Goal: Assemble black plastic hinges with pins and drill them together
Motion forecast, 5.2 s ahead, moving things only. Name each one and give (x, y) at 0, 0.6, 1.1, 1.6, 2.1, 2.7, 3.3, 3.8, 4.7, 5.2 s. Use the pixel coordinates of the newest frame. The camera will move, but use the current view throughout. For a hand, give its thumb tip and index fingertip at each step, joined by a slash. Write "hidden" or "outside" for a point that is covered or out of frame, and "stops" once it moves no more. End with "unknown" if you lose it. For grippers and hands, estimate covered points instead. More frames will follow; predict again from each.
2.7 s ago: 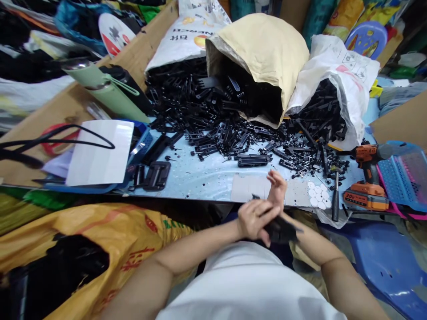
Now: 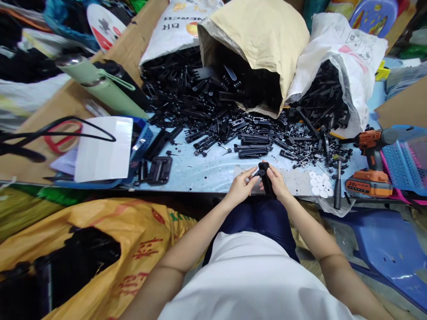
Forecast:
black plastic hinge: (266, 180) (264, 173) (260, 186) (256, 181) (249, 183) (251, 186) (257, 179) (256, 178) (258, 178) (267, 181)
black plastic hinge arm: hidden hidden hidden (280, 158) (270, 190) (269, 188) (285, 182) (285, 182) (276, 183) (278, 184)
left hand: (258, 175)/(258, 168) (257, 174)/(260, 164) (251, 182)/(256, 171) (253, 184)/(256, 176) (267, 195)/(263, 180) (267, 194)/(263, 183) (231, 157)/(234, 155) (240, 171)/(244, 169) (243, 179)/(248, 172) (260, 190)/(265, 180)
right hand: (264, 169)/(259, 160) (262, 176)/(258, 161) (286, 149)/(282, 141) (284, 166)/(288, 162) (273, 194)/(277, 191) (275, 188)/(278, 185) (291, 147)/(286, 144) (291, 144)/(287, 143) (273, 172)/(271, 175) (275, 185)/(276, 175)

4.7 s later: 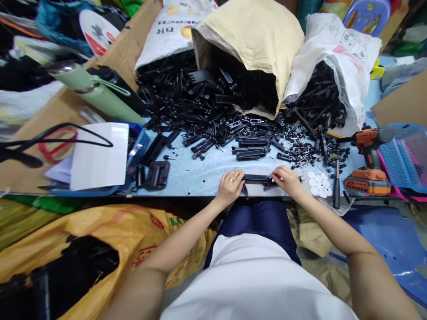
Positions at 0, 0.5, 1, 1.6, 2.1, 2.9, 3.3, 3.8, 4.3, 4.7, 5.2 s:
black plastic hinge: (257, 180) (266, 182) (283, 258) (269, 180) (262, 162) (254, 165) stops
black plastic hinge: hidden hidden hidden hidden hidden (280, 164) (278, 183) (270, 180) (269, 180) (266, 176) (254, 175)
small black hinge link: hidden hidden hidden hidden hidden (216, 130) (254, 183) (253, 180) (258, 178) (259, 177) hidden
left hand: (242, 181)/(246, 174) (259, 191)/(264, 181) (267, 234)/(263, 228) (270, 192)/(268, 177) (254, 163)/(253, 154) (216, 133)/(219, 132) (252, 184)/(251, 182) (251, 184)/(254, 177) (256, 181)/(260, 172) (259, 182)/(262, 172) (248, 179)/(247, 167)
right hand: (271, 173)/(270, 176) (274, 186)/(275, 176) (301, 258)/(294, 234) (267, 137)/(266, 136) (268, 96)/(272, 93) (274, 173)/(272, 161) (278, 186)/(283, 175) (269, 184)/(265, 173) (266, 176)/(261, 162) (265, 184)/(260, 168) (259, 178)/(256, 165)

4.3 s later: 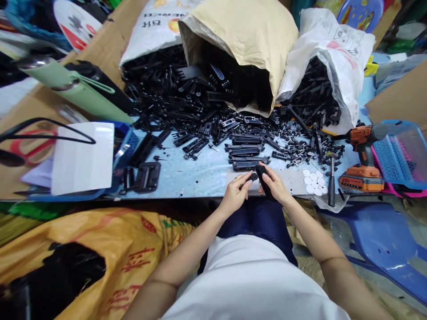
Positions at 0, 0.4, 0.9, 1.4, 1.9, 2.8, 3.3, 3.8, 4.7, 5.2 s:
black plastic hinge: (264, 180) (261, 175) (248, 175) (245, 183) (241, 185) (245, 187) (247, 187) (254, 185) (255, 184) (263, 184)
black plastic hinge arm: hidden hidden hidden (317, 139) (265, 193) (260, 189) (264, 188) (282, 186) (275, 186) (275, 187)
left hand: (250, 181)/(254, 172) (252, 182)/(256, 171) (242, 179)/(241, 166) (249, 183)/(256, 178) (261, 196)/(257, 183) (256, 192)/(253, 181) (262, 195)/(257, 183) (213, 148)/(214, 147) (237, 183)/(242, 179) (257, 192)/(257, 179)
right hand: (260, 175)/(256, 162) (259, 184)/(254, 167) (253, 178)/(250, 164) (314, 146)/(314, 147) (267, 197)/(272, 193) (266, 188)/(267, 187) (268, 187)/(271, 184) (283, 160)/(282, 159) (271, 177)/(271, 178) (270, 194)/(266, 183)

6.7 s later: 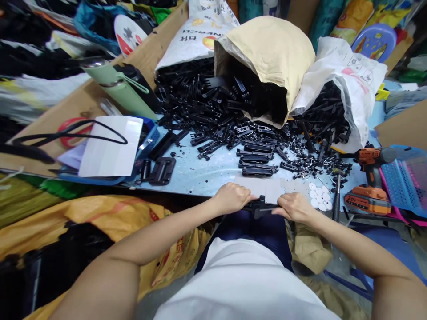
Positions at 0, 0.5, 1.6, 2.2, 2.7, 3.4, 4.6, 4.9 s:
black plastic hinge: (262, 206) hidden (257, 171) (248, 173) stops
black plastic hinge: hidden hidden hidden (269, 129) (264, 189) (268, 184) (249, 188) (249, 190)
black plastic hinge arm: hidden hidden hidden hidden hidden hidden (287, 164) (268, 200)
right hand: (273, 213)/(281, 212) (286, 223)/(263, 207) (269, 115)/(274, 111) (268, 143)/(272, 136) (266, 193)/(264, 183) (269, 191)/(267, 172) (298, 165)/(298, 165) (276, 205)/(279, 200)

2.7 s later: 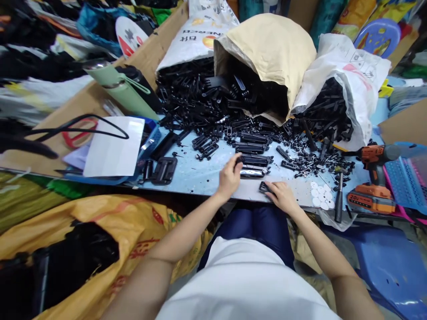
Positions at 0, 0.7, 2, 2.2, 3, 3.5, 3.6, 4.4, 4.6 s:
black plastic hinge: (266, 188) (269, 183) (251, 188) (250, 190) (252, 194) (258, 197) (265, 196) (271, 196) (271, 196)
black plastic hinge arm: hidden hidden (288, 164) (270, 199) (268, 201) (273, 201) (278, 201) (292, 203) (292, 203)
left hand: (238, 162)/(239, 156) (263, 186)/(267, 174) (259, 191)/(264, 187) (262, 192)/(265, 188) (267, 205)/(264, 190) (273, 204)/(269, 192) (282, 191)/(282, 183) (291, 160)/(294, 159) (294, 161)/(298, 161)
right hand: (268, 192)/(265, 183) (270, 190)/(268, 171) (299, 164)/(299, 164) (277, 204)/(281, 200) (275, 202)/(275, 199) (279, 202)/(280, 198) (283, 203)/(284, 198) (320, 170)/(318, 171) (323, 173)/(321, 173)

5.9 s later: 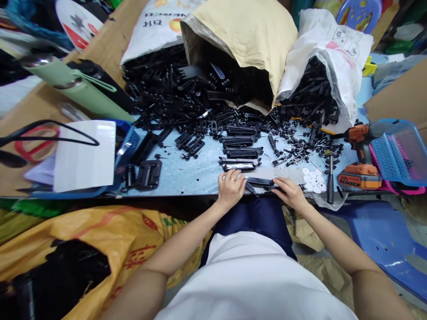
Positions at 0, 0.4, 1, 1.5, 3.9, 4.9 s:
orange cordless drill: (362, 155) (362, 155) (362, 155) (362, 155) (271, 103) (243, 114)
black plastic hinge: (259, 184) (269, 186) (264, 190) (262, 210) (192, 181) (192, 181)
left hand: (246, 180)/(247, 177) (268, 193)/(268, 180) (258, 182)/(248, 185) (253, 193)/(244, 202) (270, 144)/(258, 132) (269, 146)/(257, 135)
right hand: (274, 189)/(270, 181) (273, 191)/(270, 181) (270, 192)/(281, 187) (277, 216)/(283, 207) (260, 119)/(263, 114) (240, 128)/(242, 126)

